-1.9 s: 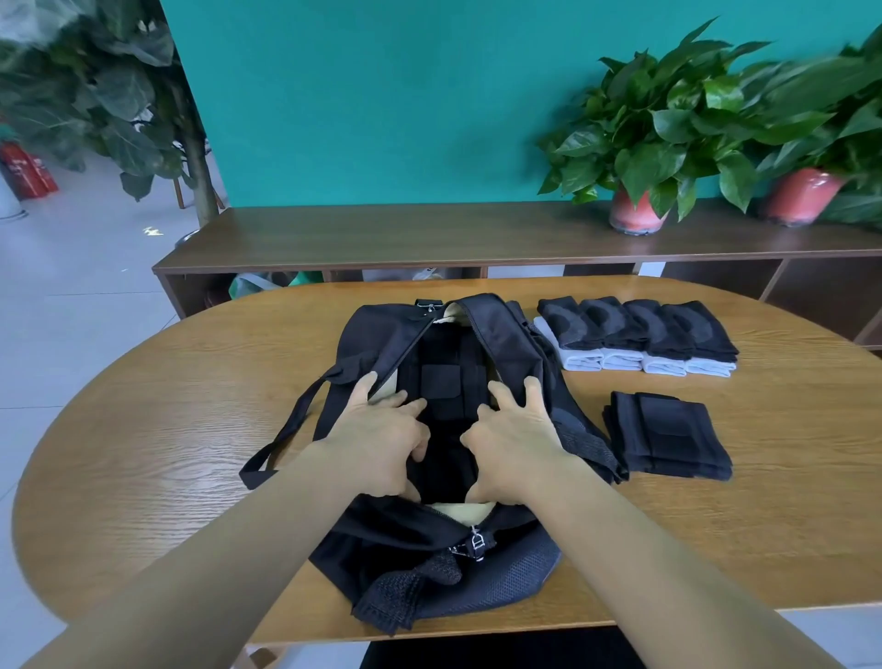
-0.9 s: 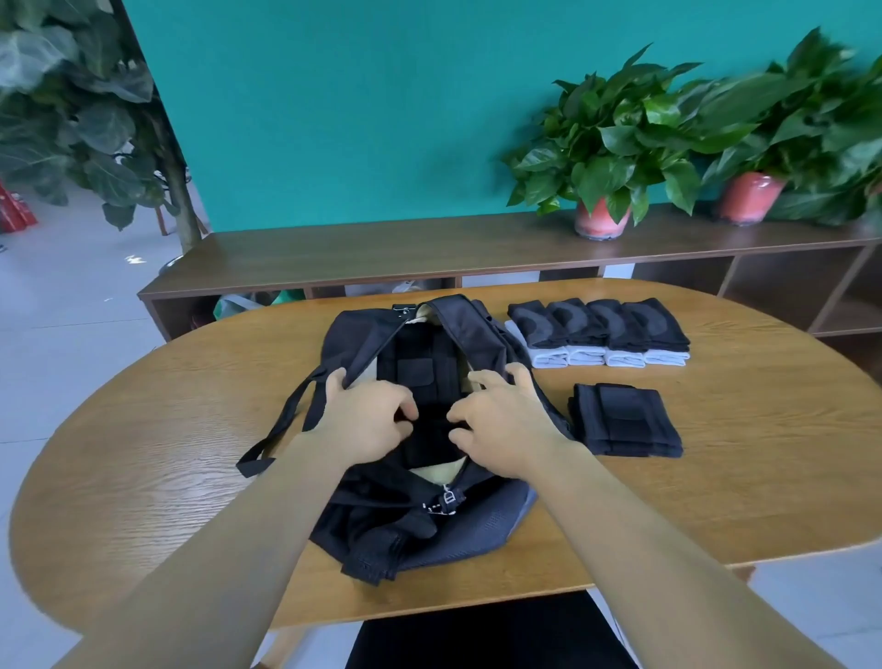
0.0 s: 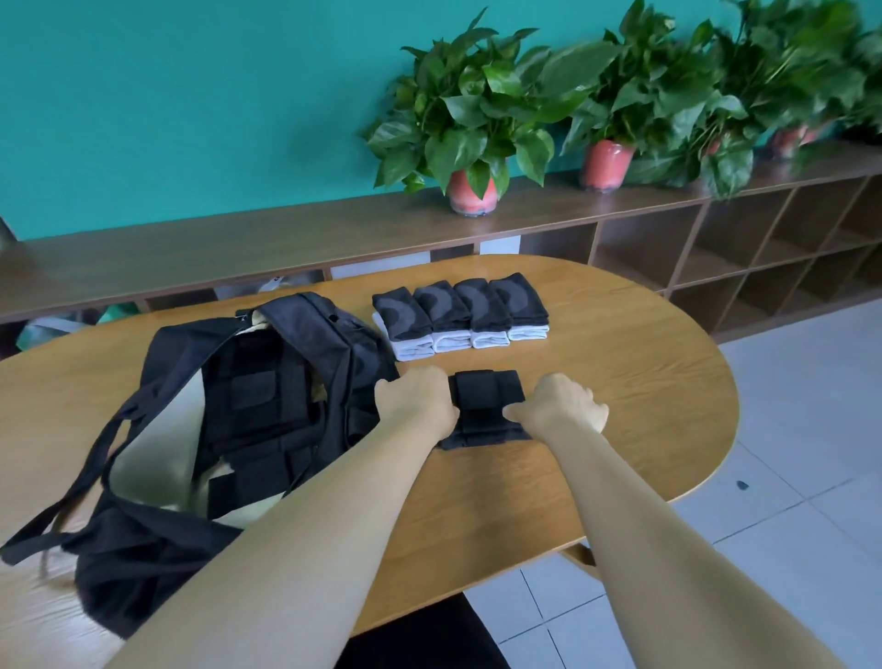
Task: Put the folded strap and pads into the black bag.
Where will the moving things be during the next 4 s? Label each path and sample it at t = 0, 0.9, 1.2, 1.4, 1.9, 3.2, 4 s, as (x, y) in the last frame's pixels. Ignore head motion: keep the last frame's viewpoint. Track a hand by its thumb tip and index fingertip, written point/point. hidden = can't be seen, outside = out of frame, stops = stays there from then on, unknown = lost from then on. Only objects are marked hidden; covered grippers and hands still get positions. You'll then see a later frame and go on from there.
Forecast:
black duffel bag: (227, 448) (227, 448) (227, 448) (227, 448) (227, 448) (250, 480) (219, 471)
folded black strap: (481, 400) (493, 386) (495, 372) (494, 364) (357, 337) (250, 480) (218, 467)
left hand: (446, 398)/(435, 400) (456, 376)/(448, 379) (458, 366)/(453, 366) (458, 363)/(454, 364) (325, 347)/(304, 361) (239, 511)/(229, 472) (389, 384)/(396, 393)
right hand: (516, 409)/(534, 413) (538, 393)/(534, 401) (535, 381)/(540, 370) (535, 374)/(539, 358) (414, 327)/(415, 324) (278, 500)/(297, 468) (473, 394)/(464, 391)

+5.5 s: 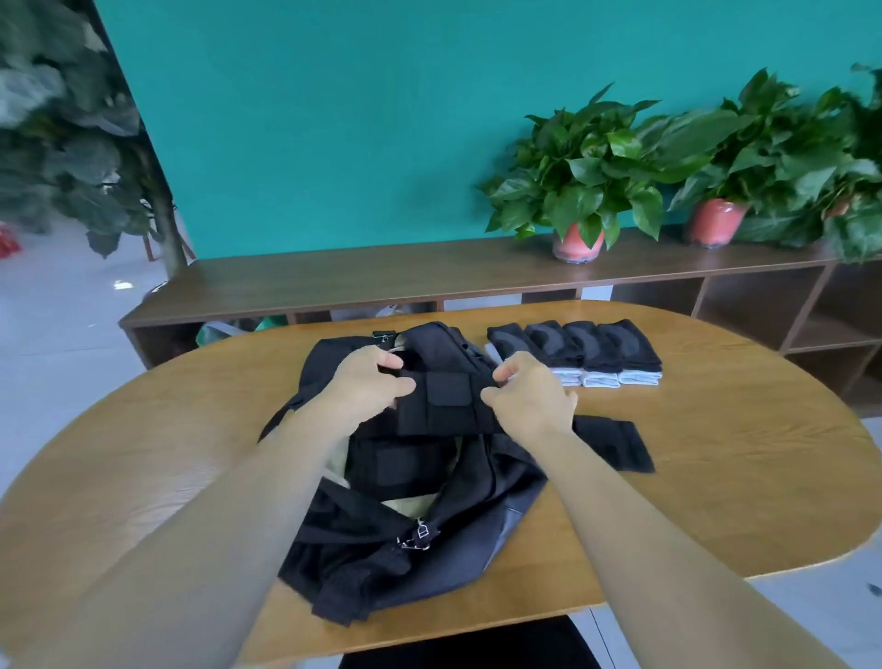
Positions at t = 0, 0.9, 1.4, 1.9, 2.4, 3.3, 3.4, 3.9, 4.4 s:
black duffel bag: (411, 476) (375, 467) (376, 471) (378, 467) (369, 450) stops
folded black strap: (448, 401) (372, 459) (364, 466) (372, 467) (371, 465) (371, 465) (371, 465) hidden hidden
folded black strap: (609, 443) (609, 443) (609, 443) (609, 443) (609, 443) (573, 434) (573, 435) (554, 378) (381, 443)
left hand: (411, 381)/(401, 362) (349, 463)/(345, 435) (300, 455)/(315, 403) (313, 468)/(327, 407) (390, 389)/(401, 363) (550, 433)/(534, 412) (551, 431)/(536, 410) (523, 367)/(516, 360) (352, 449)/(356, 441)
right hand: (492, 386)/(495, 374) (381, 451)/(384, 431) (364, 496)/(356, 461) (377, 501)/(364, 462) (453, 398)/(442, 396) (582, 436)/(614, 423) (583, 437)/(613, 420) (581, 377)/(594, 370) (425, 441)/(427, 428)

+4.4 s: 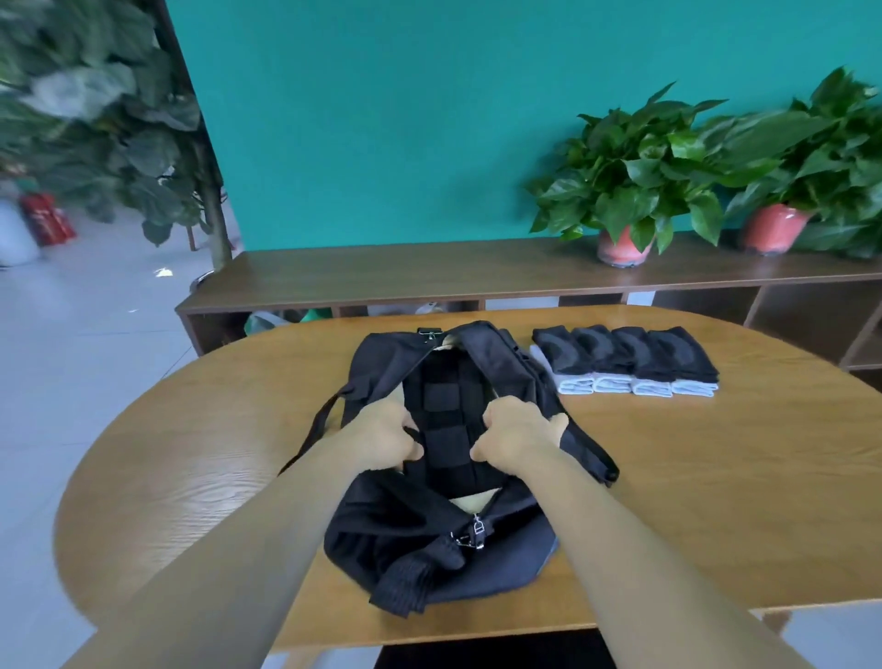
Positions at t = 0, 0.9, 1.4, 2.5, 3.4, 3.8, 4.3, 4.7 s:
black duffel bag: (448, 466) (445, 467) (446, 473) (449, 475) (445, 477) (435, 458) (428, 453) (390, 431)
folded black strap: (448, 446) (424, 464) (424, 475) (461, 474) (432, 431) stops
left hand: (417, 450)/(419, 442) (383, 453)/(392, 415) (384, 451)/(394, 400) (461, 509)/(480, 461) (396, 397)/(396, 387) (379, 383)/(402, 353) (400, 364)/(420, 333) (513, 357)/(518, 323)
right hand: (488, 447)/(492, 434) (436, 492)/(420, 446) (433, 503)/(408, 469) (524, 440)/(523, 449) (458, 388)/(462, 355) (467, 367)/(469, 338) (436, 391)/(453, 356) (537, 398)/(546, 368)

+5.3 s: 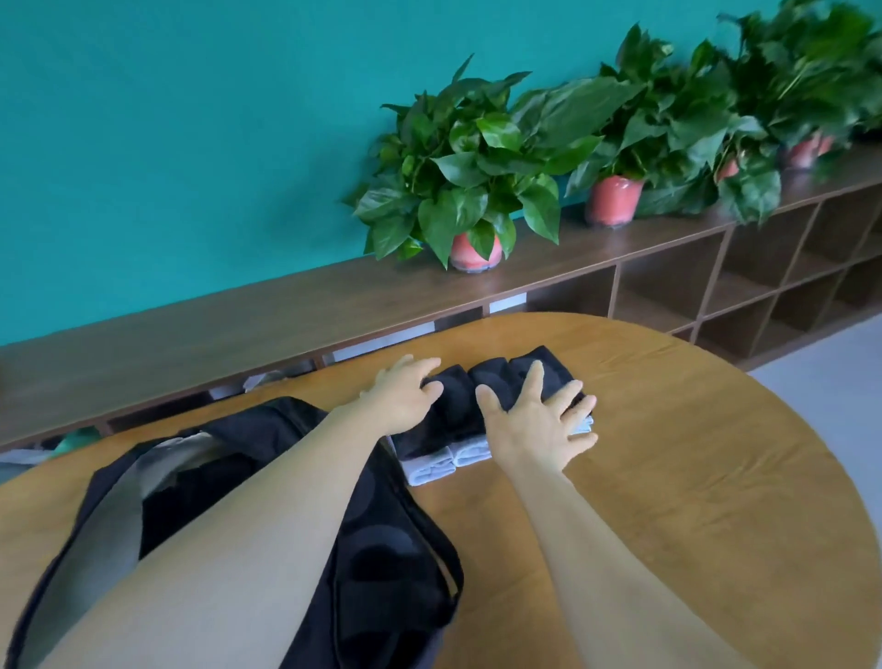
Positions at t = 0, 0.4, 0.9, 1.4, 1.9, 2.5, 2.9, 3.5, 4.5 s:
black pad with gray ring: (416, 430) (425, 434) (475, 492) (473, 502) (511, 526) (501, 519) (506, 528) (506, 519) (234, 479)
black pad with gray ring: (456, 401) (462, 397) (493, 441) (497, 453) (512, 473) (481, 490) stops
black pad with gray ring: (493, 379) (491, 378) (500, 407) (501, 405) (484, 424) (487, 441) stops
black pad with gray ring: (544, 372) (537, 369) (524, 378) (529, 379) (495, 388) (484, 397) stops
folded white pad: (429, 468) (431, 468) (496, 526) (506, 540) (533, 561) (510, 572) stops
folded white pad: (470, 451) (470, 447) (522, 476) (532, 489) (537, 489) (545, 490) stops
folded white pad: (583, 426) (574, 416) (577, 400) (583, 393) (543, 391) (532, 402) stops
left hand: (439, 381)/(439, 358) (447, 391)/(448, 369) (462, 436)/(445, 408) (481, 418)/(470, 390) (482, 448)/(462, 426) (451, 488)/(454, 480) (477, 533)/(456, 538) (482, 518)/(451, 520) (132, 496)/(156, 468)
right hand: (485, 385)/(541, 362) (483, 404)/(515, 377) (512, 428)/(511, 393) (512, 400)/(539, 372) (499, 430)/(499, 403) (570, 479)/(569, 478) (537, 537)/(566, 550) (549, 538)/(557, 532) (249, 479)/(249, 459)

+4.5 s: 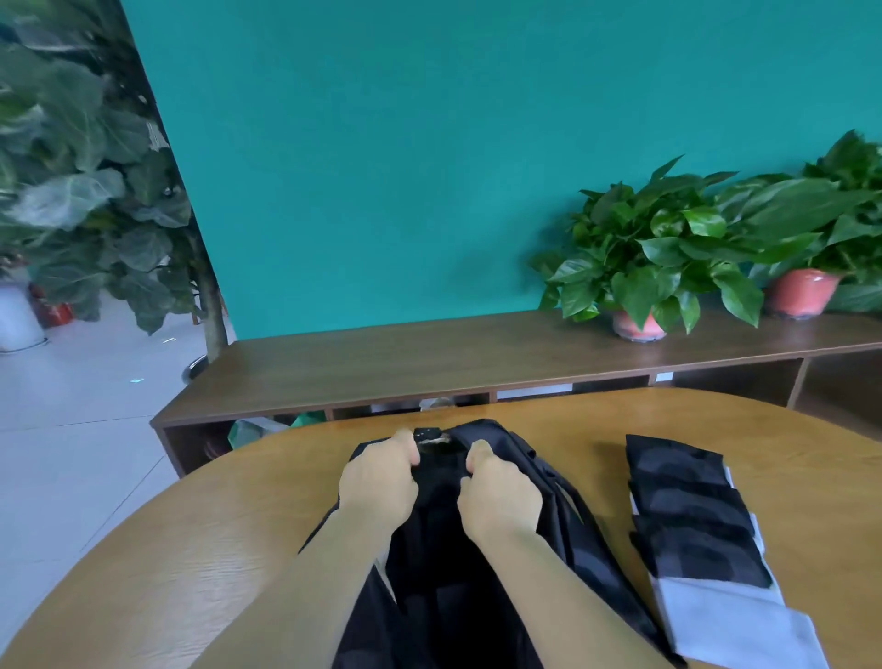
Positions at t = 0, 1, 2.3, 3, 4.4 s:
black pad with gray ring: (440, 476) (434, 455) (438, 461) stops
black pad with gray ring: (700, 555) (700, 555) (700, 555) (683, 541) (547, 505)
left hand: (393, 467)/(406, 450) (397, 473)/(419, 462) (574, 503)/(610, 453) (653, 526)/(630, 508) (522, 496)/(509, 498)
right hand: (475, 476)/(476, 460) (456, 485)/(448, 457) (692, 590)/(681, 539) (716, 543)/(740, 554) (590, 531)/(617, 511)

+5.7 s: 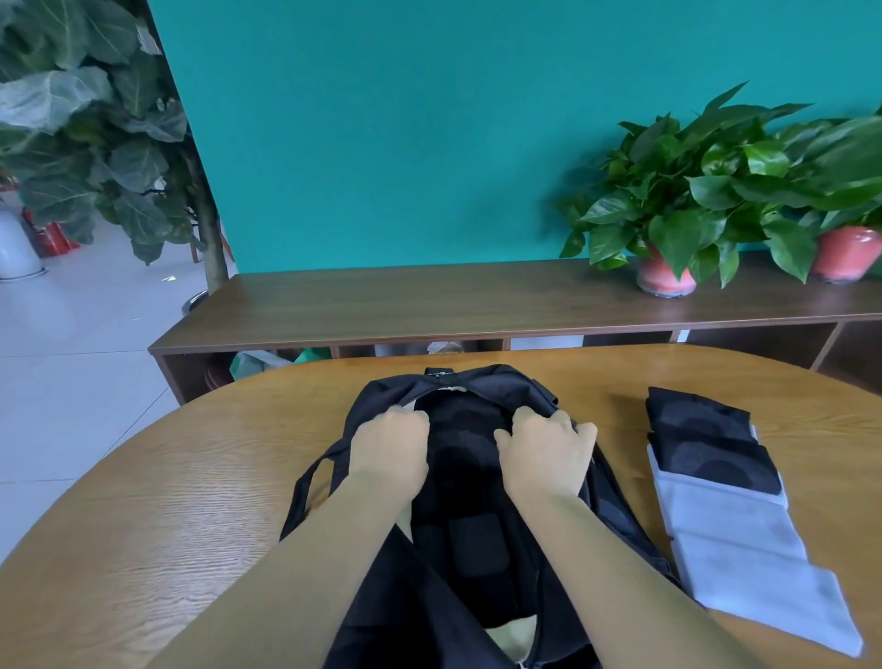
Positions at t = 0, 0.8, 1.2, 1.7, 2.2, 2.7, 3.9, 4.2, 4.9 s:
black pad with gray ring: (715, 462) (715, 462) (715, 462) (715, 462) (706, 461) (704, 458) (472, 505) (461, 484) (459, 491)
left hand: (410, 437)/(414, 426) (398, 448)/(441, 409) (528, 457)/(553, 417) (671, 456)/(666, 454) (664, 445)/(657, 457) (672, 450)/(658, 436) (404, 482)/(435, 483) (414, 484)/(424, 472) (418, 499)/(449, 483)
right hand: (500, 435)/(514, 444) (488, 451)/(476, 426) (619, 494)/(600, 489) (807, 495)/(799, 508) (729, 465)/(760, 484) (741, 467)/(767, 466) (523, 478)/(535, 462) (502, 476)/(525, 457) (492, 509)/(485, 501)

